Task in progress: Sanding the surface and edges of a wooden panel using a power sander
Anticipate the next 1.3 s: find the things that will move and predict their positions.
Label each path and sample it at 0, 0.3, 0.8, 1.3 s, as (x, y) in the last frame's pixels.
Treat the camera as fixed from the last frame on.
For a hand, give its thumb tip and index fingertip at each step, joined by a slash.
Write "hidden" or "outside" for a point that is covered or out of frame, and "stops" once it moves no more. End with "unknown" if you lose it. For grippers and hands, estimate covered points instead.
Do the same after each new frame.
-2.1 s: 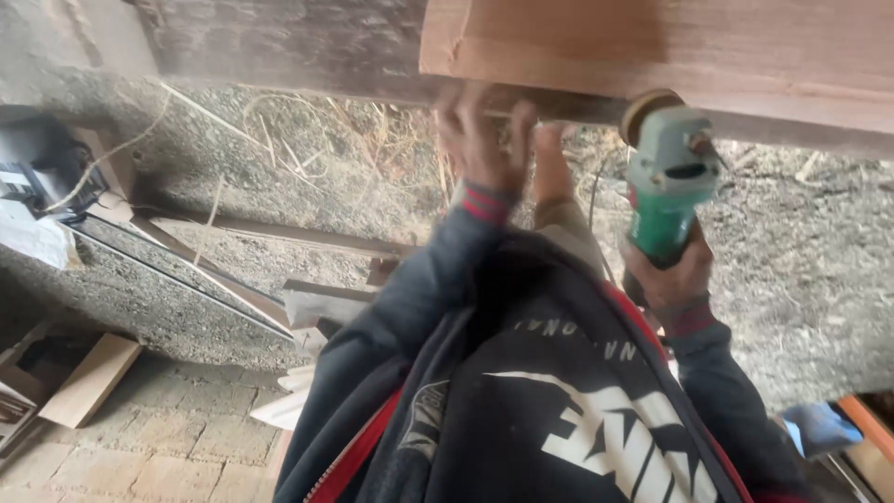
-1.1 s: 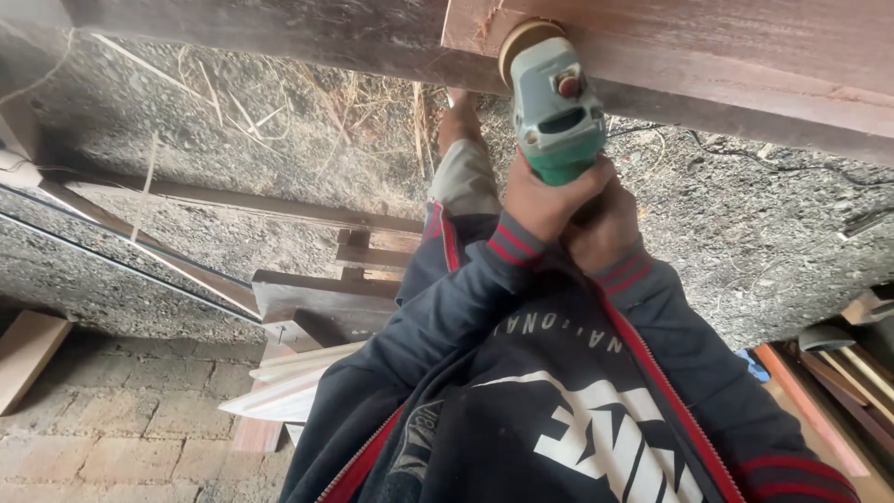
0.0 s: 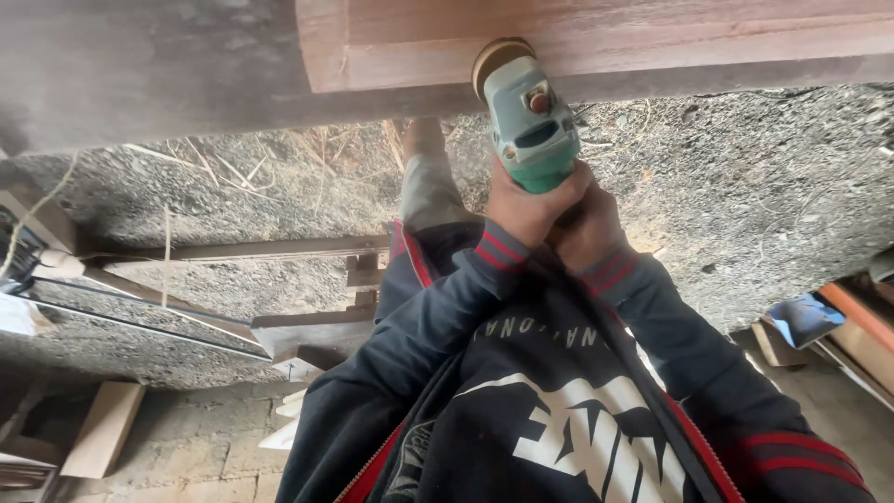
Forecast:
green and grey power sander: (536, 145) (599, 144) (696, 135) (765, 128)
left hand: (596, 177)/(556, 147) (661, 180)/(623, 154) (756, 178)/(728, 148) (833, 168)/(812, 136)
right hand: (525, 221)/(555, 167) (580, 221)/(615, 166) (661, 217)/(699, 162) (737, 203)/(767, 151)

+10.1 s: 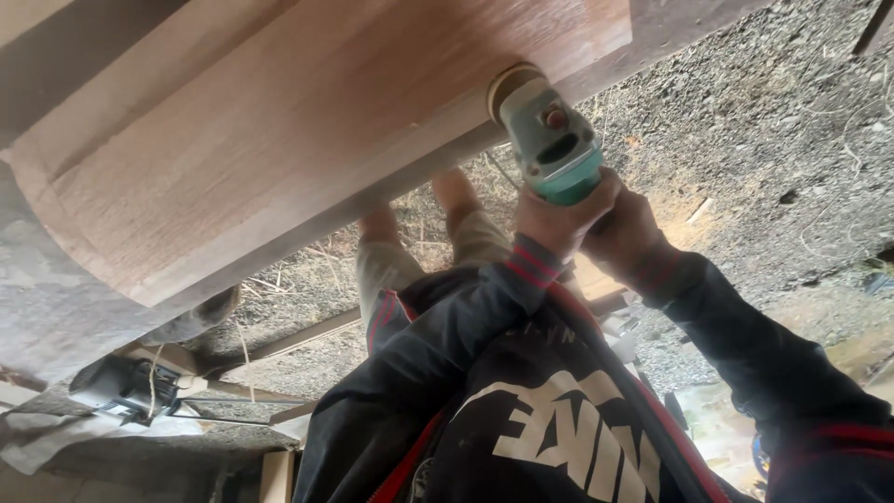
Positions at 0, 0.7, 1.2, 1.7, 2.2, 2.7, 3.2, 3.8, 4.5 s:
green and grey power sander: (559, 158) (576, 170) (361, 254) (519, 163) (679, 84) (583, 149) (605, 137) (598, 148) (544, 172)
left hand: (623, 185)/(594, 156) (633, 212)/(602, 176) (425, 266)/(402, 243) (590, 192)/(565, 170) (745, 135)/(711, 109) (648, 175)/(615, 153) (673, 174)/(634, 133) (668, 176)/(630, 136) (606, 206)/(571, 171)
right hand: (566, 227)/(582, 179) (577, 246)/(605, 193) (393, 314)/(394, 241) (537, 246)/(553, 181) (656, 185)/(681, 148) (605, 220)/(622, 142) (621, 202)/(648, 132) (608, 216)/(632, 146) (580, 236)/(597, 156)

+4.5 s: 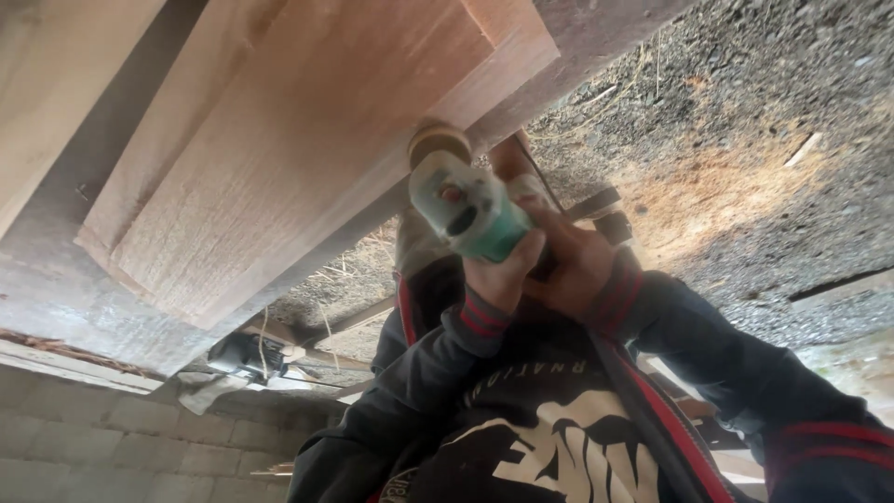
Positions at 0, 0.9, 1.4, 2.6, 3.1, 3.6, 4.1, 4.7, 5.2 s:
green and grey power sander: (472, 218) (569, 148) (664, 105) (272, 338) (256, 344) (294, 319) (348, 290) (441, 235) (535, 178)
left hand: (549, 240)/(512, 205) (642, 189)/(601, 143) (698, 180)/(655, 124) (256, 375)/(258, 347) (236, 379)/(240, 363) (297, 354)/(294, 329) (368, 323)/(358, 299) (481, 277)/(462, 241) (576, 222)/(556, 192)
right hand: (507, 284)/(513, 205) (604, 217)/(624, 161) (629, 225)/(649, 175) (326, 360)/(305, 336) (315, 358)/(295, 334) (339, 346)/(319, 318) (394, 318)/(376, 284) (469, 289)/(475, 242) (570, 233)/(580, 196)

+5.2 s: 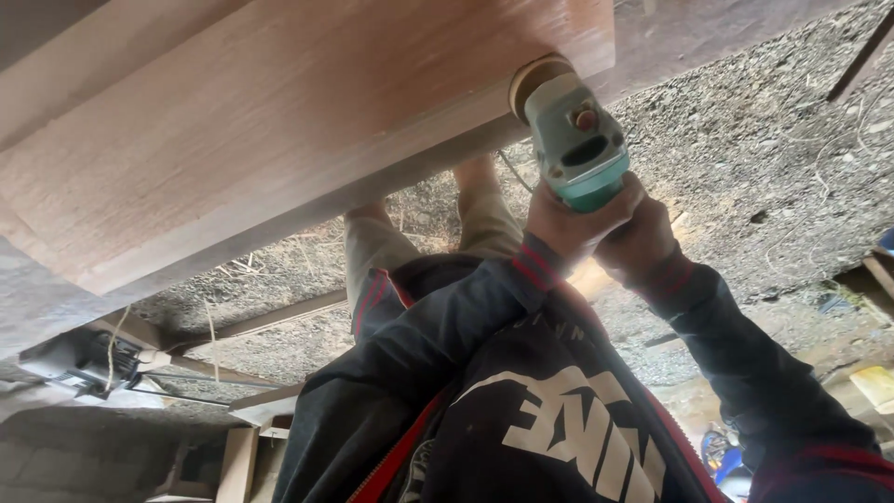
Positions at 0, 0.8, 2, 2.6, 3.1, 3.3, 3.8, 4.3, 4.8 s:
green and grey power sander: (583, 162) (797, 101) outside (603, 456) (418, 333) (327, 326) (187, 318) (131, 329) (115, 329)
reddish wooden panel with arched end: (293, 119) (309, 46) (161, 275) (209, 128) (282, 127) (250, 150) stops
left hand: (638, 203)/(621, 172) (293, 169)/(253, 161) outside/(29, 347) (19, 221)/outside (112, 287)/(37, 321) (265, 369)/(245, 313) (172, 371)/(192, 340) (72, 393)/(111, 354) (49, 393)/(87, 355)
right hand: (589, 227)/(608, 192) (779, 114)/(743, 126) (679, 502)/(651, 472) (538, 466)/(550, 437) (393, 376)/(423, 339) (326, 375)/(348, 333) (244, 358)/(253, 319) (209, 353)/(212, 314) (203, 348)/(204, 311)

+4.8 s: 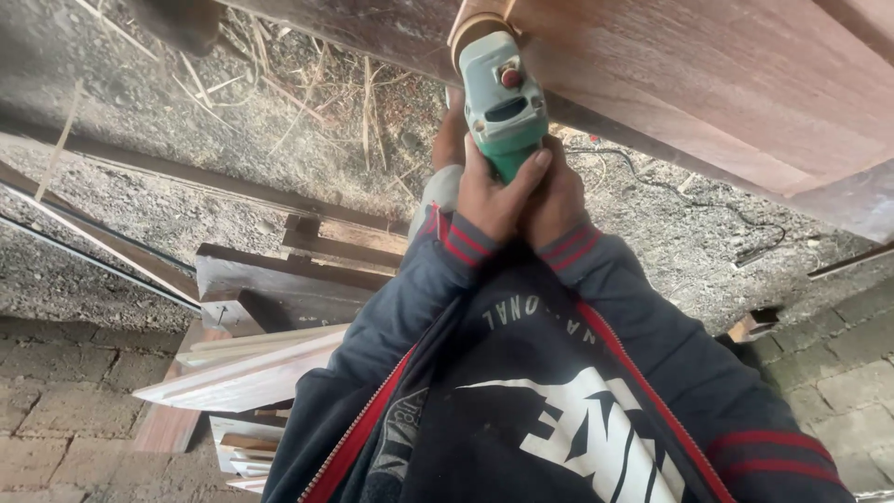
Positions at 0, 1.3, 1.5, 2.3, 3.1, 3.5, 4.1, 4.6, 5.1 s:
green and grey power sander: (506, 123) (660, 197) (679, 210) (756, 240) (806, 269) (756, 239) (675, 217) (599, 182) (520, 137)
left hand: (549, 152)/(501, 130) (718, 239)/(663, 203) (734, 250)/(683, 219) (812, 285)/(763, 249) (866, 311)/(814, 275) (762, 278)/(755, 242) (733, 251)/(706, 216) (646, 213)/(610, 182) (561, 171)/(527, 139)
right hand: (514, 196)/(537, 164) (619, 238)/(645, 212) (636, 243)/(660, 218) (696, 262)/(721, 241) (715, 280)/(741, 262) (731, 278)/(760, 252) (649, 252)/(664, 230) (597, 211)/(605, 196) (540, 148)/(543, 121)

